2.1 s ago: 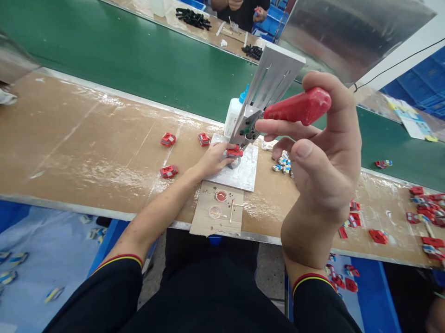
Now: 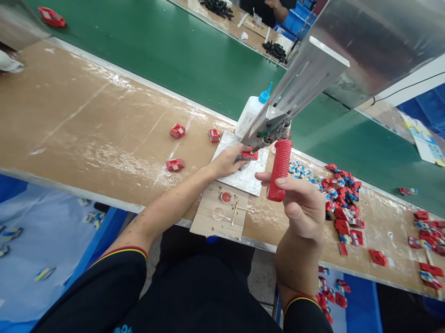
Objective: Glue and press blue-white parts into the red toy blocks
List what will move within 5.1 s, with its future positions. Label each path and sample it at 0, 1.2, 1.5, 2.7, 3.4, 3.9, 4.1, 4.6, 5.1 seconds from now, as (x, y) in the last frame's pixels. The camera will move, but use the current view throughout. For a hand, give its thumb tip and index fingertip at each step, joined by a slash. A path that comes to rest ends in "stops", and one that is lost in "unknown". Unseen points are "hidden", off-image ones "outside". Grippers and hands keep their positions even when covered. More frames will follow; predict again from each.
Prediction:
red press lever handle: (280, 170) (256, 161) (263, 168) (273, 168) (264, 170) (258, 159) stops
red toy block: (175, 165) (175, 165) (175, 165) (175, 165) (175, 165) (175, 165) (175, 165) (175, 171) (182, 212)
left hand: (246, 162)/(251, 151) (249, 161)/(251, 155) (250, 161)/(252, 154) (251, 161)/(252, 155) (250, 162)/(252, 156) (249, 162)/(254, 149) (197, 158)/(196, 137) (181, 179)/(180, 166) (186, 214)/(190, 199)
right hand: (283, 209)/(273, 186) (246, 169)/(254, 181) (257, 183)/(266, 195) (276, 186)/(280, 202) (254, 181)/(260, 194) (268, 200)/(264, 210) (274, 224)/(270, 231) (227, 224)/(226, 218) (214, 214)/(213, 220)

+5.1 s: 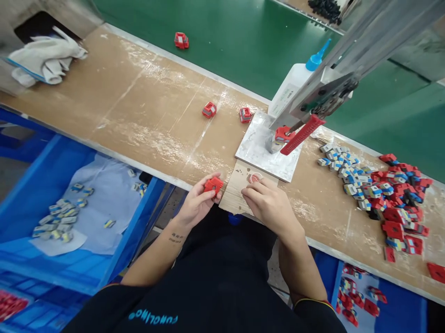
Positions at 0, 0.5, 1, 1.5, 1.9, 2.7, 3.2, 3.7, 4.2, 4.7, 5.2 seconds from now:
red toy block: (213, 186) (211, 191) (208, 191) (226, 208) (227, 210) (219, 195) (231, 202) (229, 202) (227, 200) (228, 201) (224, 199)
thin wooden glue stick: (253, 197) (252, 195) (252, 194) (264, 214) (243, 213) (252, 194) (246, 205) (251, 203) (252, 206) (243, 209) (252, 195)
left hand: (217, 189)/(220, 176) (216, 197)/(218, 188) (218, 202)/(216, 191) (243, 224)/(236, 203) (244, 229)/(236, 205) (233, 207)/(228, 189) (243, 216)/(241, 197) (240, 215)/(239, 198) (235, 207)/(235, 196) (237, 208)/(238, 199) (233, 205)/(233, 196)
right hand: (244, 193)/(241, 199) (249, 193)/(245, 196) (252, 193)/(250, 198) (275, 214)/(283, 219) (250, 213)/(254, 218) (257, 192)/(256, 197) (252, 206)/(256, 210) (258, 202)/(262, 208) (258, 204)/(260, 211) (247, 207)/(250, 214) (255, 192)/(253, 199)

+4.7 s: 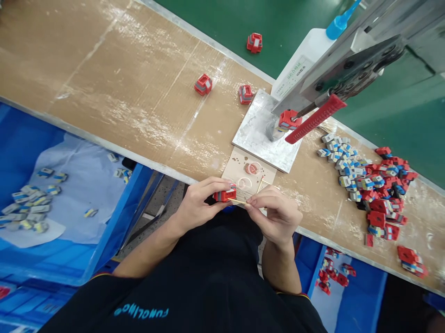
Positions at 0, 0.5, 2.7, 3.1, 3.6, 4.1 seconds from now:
red toy block: (225, 194) (220, 191) (209, 174) (204, 173) (217, 160) (249, 188)
red toy block: (254, 43) (254, 43) (329, 107) (315, 143) (310, 158) (310, 158)
thin wooden glue stick: (241, 203) (250, 186) stops
blue-white toy part: hidden hidden hidden hidden (329, 139) (322, 215)
left hand: (233, 200)/(235, 191) (229, 196)/(229, 188) (218, 181)/(215, 170) (214, 179)/(206, 167) (220, 169)/(213, 152) (248, 199)/(253, 181)
right hand: (245, 201)/(249, 209) (253, 184)/(250, 191) (306, 127)/(309, 124) (302, 151)/(302, 145) (325, 152)/(319, 147) (308, 221)/(320, 205)

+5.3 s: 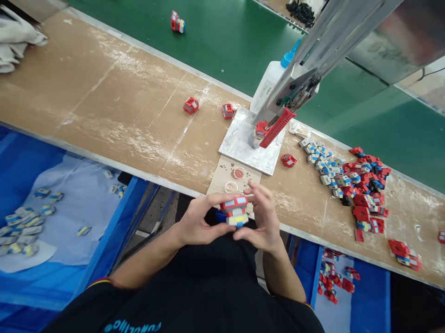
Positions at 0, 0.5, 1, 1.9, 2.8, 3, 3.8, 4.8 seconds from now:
red press lever handle: (277, 128) (277, 128) (277, 128) (277, 128) (277, 128) (277, 128) outside (296, 134)
red toy block with blue-white insert: (262, 129) (262, 129) (262, 129) (262, 129) (328, 115) (316, 114) hidden (370, 129)
red toy block: (234, 204) (227, 197) (190, 135) (218, 150) (208, 144) (207, 145) (256, 125) (262, 130)
blue-white toy part: (237, 220) (228, 210) (192, 147) (219, 159) (211, 153) (210, 154) hidden hidden
left hand: (235, 225)/(236, 197) (229, 222)/(229, 187) (191, 150)/(187, 132) (220, 162)/(217, 146) (214, 154)/(208, 141) (211, 156)/(205, 144) (255, 134)/(253, 122) (260, 137)/(263, 128)
right hand: (231, 229)/(242, 193) (221, 221)/(227, 185) (274, 145)/(282, 136) outside/(405, 14) (318, 111)/(319, 113) (312, 103)/(316, 101) outside (296, 138)/(288, 128)

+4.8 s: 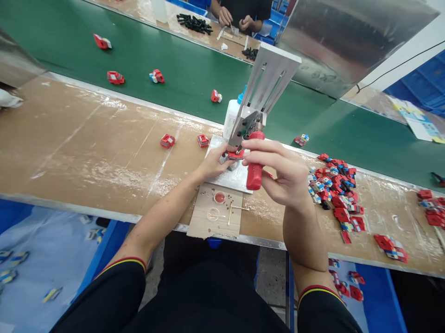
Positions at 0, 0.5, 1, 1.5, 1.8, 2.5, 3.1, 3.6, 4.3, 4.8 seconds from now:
red press lever handle: (255, 161) (245, 164) (242, 156) (242, 156) (256, 165) (253, 166) (247, 167) (248, 166) (247, 166) (242, 161)
right hand: (249, 169)/(237, 165) (237, 179)/(235, 166) (240, 177)/(244, 161) (239, 176)/(247, 168) (246, 169)/(247, 151) (241, 174)/(246, 155) (236, 176)/(237, 166) (238, 176)/(238, 166) (239, 176)/(238, 167) (233, 173)/(236, 169)

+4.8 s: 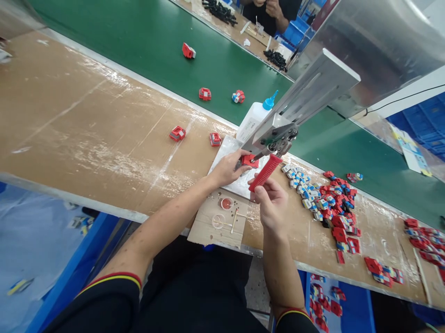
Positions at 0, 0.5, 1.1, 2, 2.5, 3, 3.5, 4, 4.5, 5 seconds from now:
red toy block: hidden hidden (274, 186) (270, 186) (274, 189) (249, 243) (173, 168) hidden hidden hidden
red toy block: (177, 133) (177, 133) (182, 135) (181, 167) stops
red toy block: (204, 94) (204, 94) (204, 94) (204, 94) (185, 116) (156, 149) (155, 158) stops
left hand: (250, 167)/(250, 157) (246, 165)/(249, 155) (184, 139)/(180, 128) (192, 153)/(192, 141) unknown
right hand: (256, 184)/(254, 179) (264, 191)/(263, 181) (284, 202)/(286, 195) (266, 188)/(268, 180) (270, 190)/(271, 182) (244, 249)/(243, 235) (174, 181)/(169, 177) unknown

